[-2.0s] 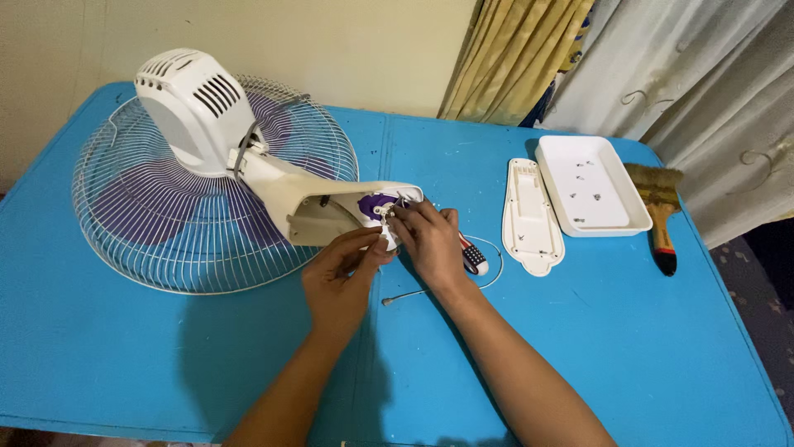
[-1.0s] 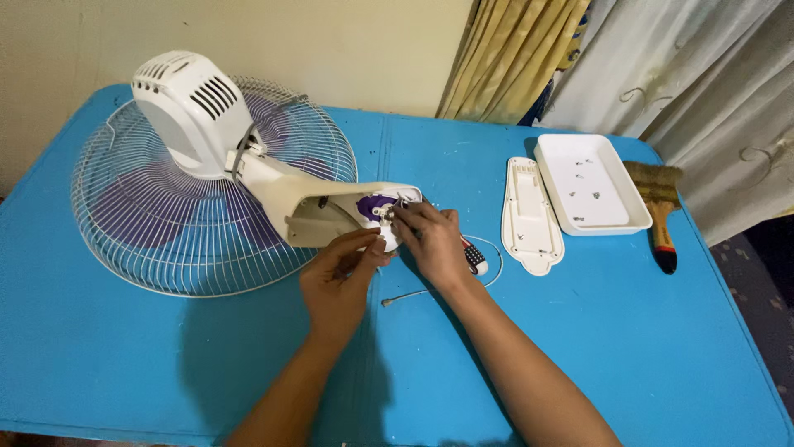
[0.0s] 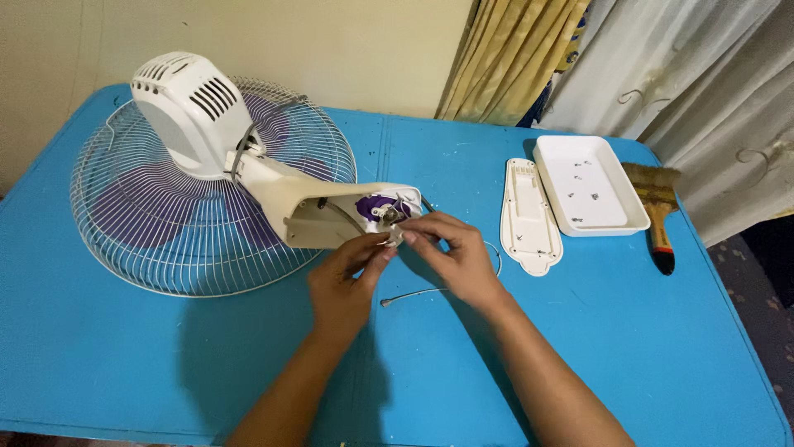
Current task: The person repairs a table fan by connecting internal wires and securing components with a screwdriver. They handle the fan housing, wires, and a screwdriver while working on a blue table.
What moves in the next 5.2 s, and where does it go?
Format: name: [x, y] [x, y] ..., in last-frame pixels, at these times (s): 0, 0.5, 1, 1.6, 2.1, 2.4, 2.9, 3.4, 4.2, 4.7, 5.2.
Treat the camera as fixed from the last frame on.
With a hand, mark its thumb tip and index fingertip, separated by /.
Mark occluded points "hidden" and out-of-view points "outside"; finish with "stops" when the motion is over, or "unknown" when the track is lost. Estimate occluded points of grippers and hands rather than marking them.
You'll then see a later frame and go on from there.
small white plastic connector on a thin cord: [396, 236] [399, 250] [401, 252] [397, 250] [393, 249] [393, 248] [395, 243] hidden hidden hidden hidden
left hand: [388, 253]/[383, 234] [394, 258]/[390, 239] [397, 261]/[391, 246] [393, 259]/[390, 240] [394, 259]/[384, 235] [391, 260]/[386, 240] [387, 258]/[379, 231] [348, 260]/[350, 234] [345, 255]/[344, 233] [347, 252]/[352, 235] [349, 252]/[359, 239]
right hand: [409, 238]/[403, 228] [409, 255]/[405, 248] [411, 255]/[409, 250] [407, 250]/[403, 244] [402, 249]/[400, 241] [404, 249]/[399, 242] [405, 240]/[404, 236] [393, 233]/[389, 225] [390, 232]/[387, 221] stops

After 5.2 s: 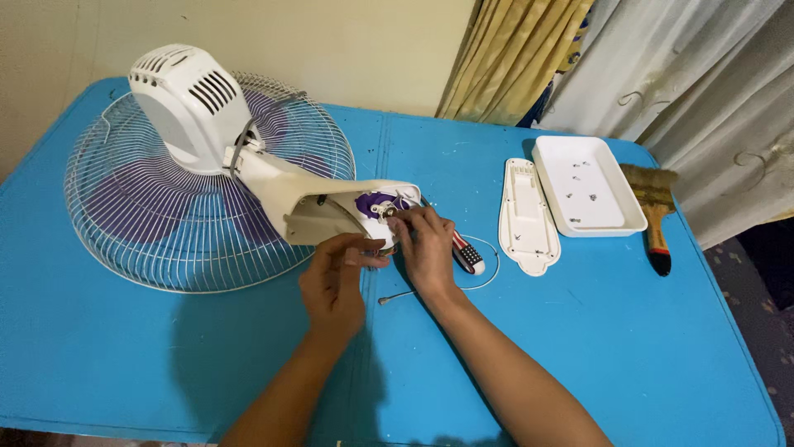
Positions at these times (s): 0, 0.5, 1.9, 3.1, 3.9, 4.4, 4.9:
left hand: [353, 249]/[363, 235] [410, 274]/[402, 245] [420, 266]/[389, 250] [419, 275]/[386, 259] [418, 272]/[387, 260] [415, 271]/[388, 261] [412, 271]/[387, 262]

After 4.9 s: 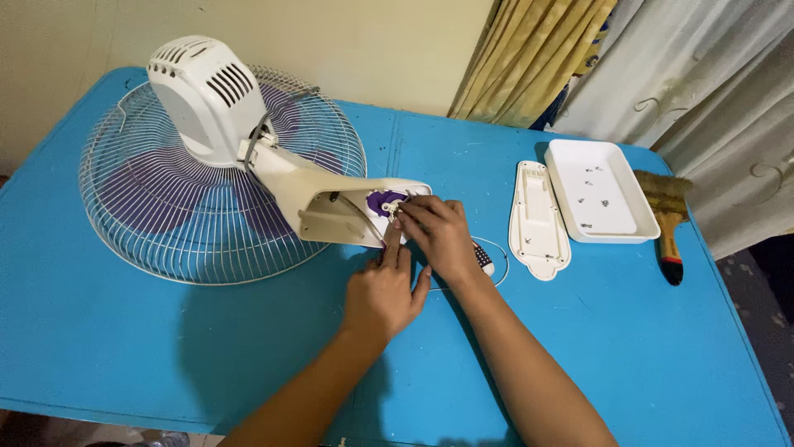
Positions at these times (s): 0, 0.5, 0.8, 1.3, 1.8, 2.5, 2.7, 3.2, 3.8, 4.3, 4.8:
left hand: [424, 269]/[399, 260] [426, 267]/[401, 254] [426, 267]/[401, 257] [425, 268]/[399, 255] [424, 267]/[399, 256] [423, 266]/[400, 246] [424, 264]/[402, 252] [423, 266]/[402, 248] [422, 270]/[401, 249] [405, 268]/[404, 259] [403, 267]/[407, 257]
right hand: [402, 221]/[402, 209] [406, 218]/[405, 207] [410, 217]/[406, 205] [402, 223]/[401, 206] [418, 216]/[418, 191] [406, 223]/[412, 194] [407, 222]/[412, 193] [404, 223]/[412, 195] [409, 221]/[413, 196] [436, 248]/[436, 236] [423, 243]/[424, 225]

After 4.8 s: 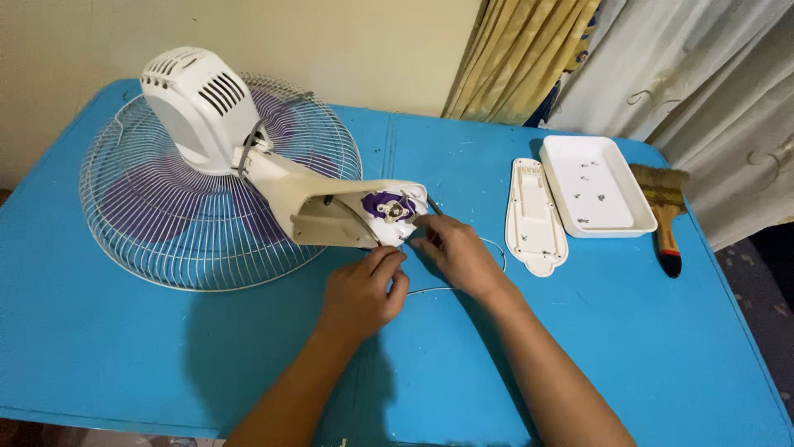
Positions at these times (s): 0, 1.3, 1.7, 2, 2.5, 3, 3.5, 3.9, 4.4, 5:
small white plastic connector on a thin cord: hidden hidden hidden hidden [418, 233] [425, 238] [433, 253] [435, 246] [440, 253] [437, 257]
left hand: [396, 269]/[400, 259] [297, 228]/[249, 200] [279, 177]/[250, 141] [283, 202]/[252, 160] [300, 234]/[239, 182] [320, 286]/[263, 276] [427, 255]/[426, 246] [419, 250]/[422, 242] [426, 257]/[428, 247] [426, 257]/[432, 248]
right hand: [416, 245]/[417, 226] [441, 185]/[443, 188] [418, 217]/[417, 219] [418, 223]/[417, 226] [423, 217]/[419, 219] [429, 224]/[422, 228] [442, 254]/[431, 258] [442, 256]/[431, 241] [439, 265]/[436, 246] [438, 267]/[434, 244]

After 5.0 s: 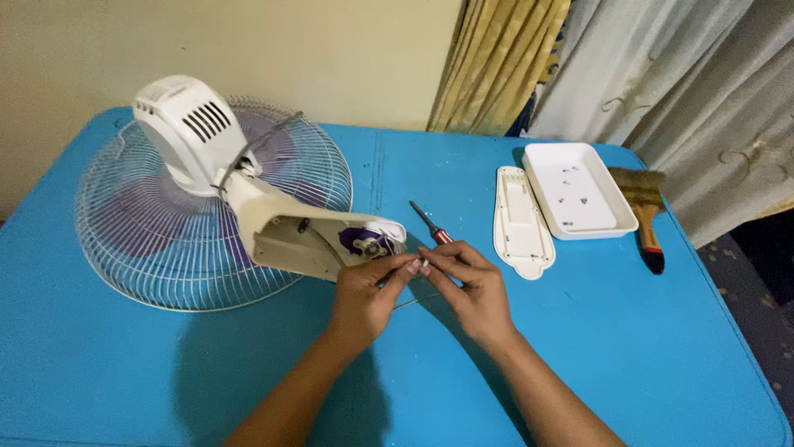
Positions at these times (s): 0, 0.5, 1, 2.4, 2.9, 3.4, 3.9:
small white plastic connector on a thin cord: [424, 263] [413, 267] [406, 263] [408, 268] [400, 265] stops
left hand: [413, 264]/[419, 255] [413, 280]/[410, 258] [406, 274]/[407, 263] [401, 272]/[409, 259] [396, 270]/[402, 258] [403, 273]/[407, 261] [410, 286]/[401, 261]
right hand: [426, 273]/[421, 250] [420, 278]/[415, 257] [411, 282]/[404, 257] [416, 272]/[417, 264] [408, 268]/[408, 261] [414, 268]/[414, 265] [411, 264]/[410, 258]

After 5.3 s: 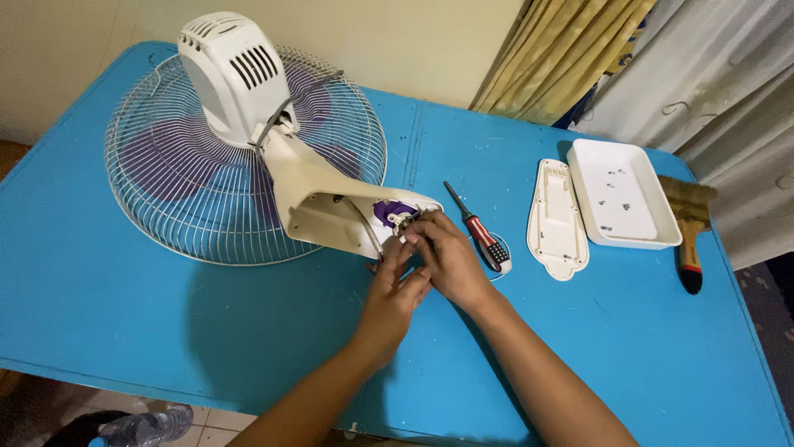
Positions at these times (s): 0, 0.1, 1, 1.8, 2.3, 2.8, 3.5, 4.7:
white table fan with purple blades: [268, 156] [268, 157] [267, 156] [270, 157] [270, 156] [277, 157] [276, 156] [287, 156]
small white plastic connector on a thin cord: [403, 238] [404, 240] [408, 238] [421, 240] [428, 239] [451, 247] [448, 243] [469, 238]
left hand: [423, 271]/[410, 236] [423, 271]/[409, 235] [433, 273]/[406, 233] [445, 289]/[401, 237] [451, 305]/[411, 239] [460, 317]/[434, 238] [445, 288]/[432, 241] [447, 251]/[456, 231]
right hand: [413, 241]/[409, 232] [413, 240]/[411, 231] [413, 238]/[411, 232] [430, 241]/[431, 234] [434, 239]/[435, 232] [457, 244]/[453, 246] [458, 240]/[450, 244] [476, 236]/[464, 237]

